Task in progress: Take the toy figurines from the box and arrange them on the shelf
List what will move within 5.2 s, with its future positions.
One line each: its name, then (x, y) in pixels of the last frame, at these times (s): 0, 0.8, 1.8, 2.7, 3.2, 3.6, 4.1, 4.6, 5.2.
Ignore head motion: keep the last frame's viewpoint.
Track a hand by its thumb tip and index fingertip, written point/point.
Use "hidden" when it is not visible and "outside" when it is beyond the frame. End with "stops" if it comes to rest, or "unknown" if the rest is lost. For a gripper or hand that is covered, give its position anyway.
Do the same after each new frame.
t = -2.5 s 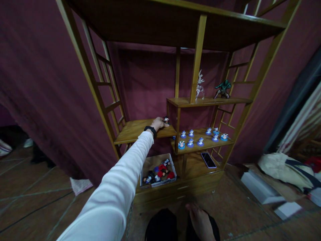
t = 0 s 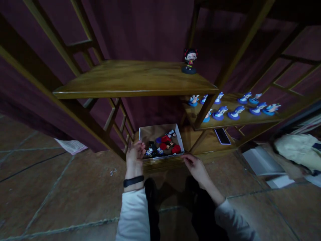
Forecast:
small blue and white figurine: hidden hidden (168, 142) (177, 141) (179, 154) (178, 151) (177, 150) (175, 153) (175, 156)
round purple figurine base: (159, 141) (159, 141) hidden (162, 137) (171, 155) (172, 154) (171, 155) (172, 157) (172, 159)
left hand: (142, 141)/(141, 139) (139, 137)/(138, 134) (154, 138)/(155, 135) (164, 139)/(163, 137) (170, 157)/(169, 155) (173, 154)/(172, 152) (173, 154)/(172, 154) (172, 153)/(172, 154) (173, 155)/(170, 156)
right hand: (186, 160)/(180, 158) (163, 145)/(161, 145) (168, 145)/(166, 141) (177, 143)/(176, 140) (179, 157)/(178, 150) (178, 154)/(177, 148) (177, 153)/(177, 147) (177, 155)/(173, 150) (177, 157)/(172, 153)

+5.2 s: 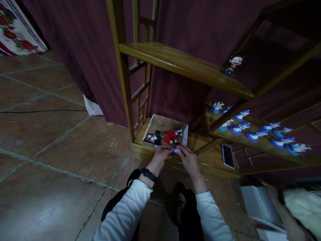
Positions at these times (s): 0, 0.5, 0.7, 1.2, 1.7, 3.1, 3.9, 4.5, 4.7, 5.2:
small blue and white figurine: (177, 151) (177, 145) (179, 146) (178, 149) (178, 144) (188, 150) (184, 144) (188, 150) (188, 151) (182, 146)
round purple figurine base: (174, 152) (175, 149) (176, 149) (175, 152) (177, 149) (186, 145) (184, 148) (187, 146) (188, 146) (181, 149)
left hand: (176, 148)/(172, 149) (175, 146)/(173, 146) (176, 147)/(175, 146) (174, 149)/(174, 148) (175, 146)/(176, 145) (187, 151)/(184, 144) (185, 148)/(184, 144) (188, 151)/(187, 141) (186, 150)/(187, 143) (180, 146)/(180, 144)
right hand: (178, 152)/(175, 147) (177, 149)/(180, 142) (178, 149)/(179, 145) (177, 152)/(176, 148) (180, 149)/(180, 146) (187, 150)/(190, 142) (188, 148)/(186, 145) (190, 150)/(191, 143) (191, 150)/(192, 142) (187, 149)/(185, 144)

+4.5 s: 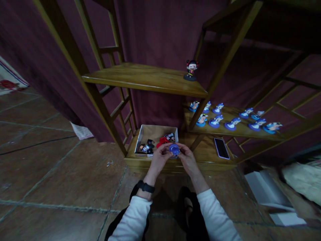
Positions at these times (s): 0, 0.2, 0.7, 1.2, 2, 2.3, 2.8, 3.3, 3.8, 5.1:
round purple figurine base: (174, 149) (175, 148) (170, 153) (170, 156) (171, 150) (172, 150) (171, 153) (172, 156) (173, 155) (174, 150)
left hand: (175, 153)/(173, 144) (172, 153)/(173, 146) (168, 150)/(169, 148) (170, 151)/(171, 151) (173, 154)/(172, 147) (173, 154)/(173, 147) (175, 154)/(174, 150) (174, 155)/(173, 152) (175, 154)/(174, 152) (176, 154)/(174, 147)
right hand: (177, 152)/(177, 145) (177, 152)/(178, 144) (174, 152)/(173, 147) (174, 154)/(174, 151) (174, 154)/(173, 147) (174, 155)/(174, 148) (175, 154)/(175, 150) (175, 155)/(174, 151) (175, 153)/(175, 150) (177, 153)/(177, 147)

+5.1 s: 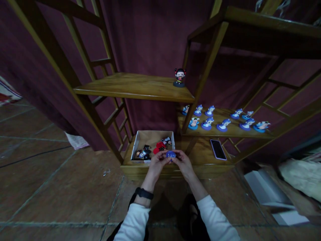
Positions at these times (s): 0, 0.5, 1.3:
small blue and white figurine: (172, 155) (173, 158) (179, 163)
round purple figurine base: (169, 155) (170, 156) (177, 160)
left hand: (172, 158)/(170, 152) (170, 161)/(170, 152) (171, 165)/(174, 155)
right hand: (172, 158)/(172, 152) (172, 160)/(173, 153) (181, 168)/(177, 156)

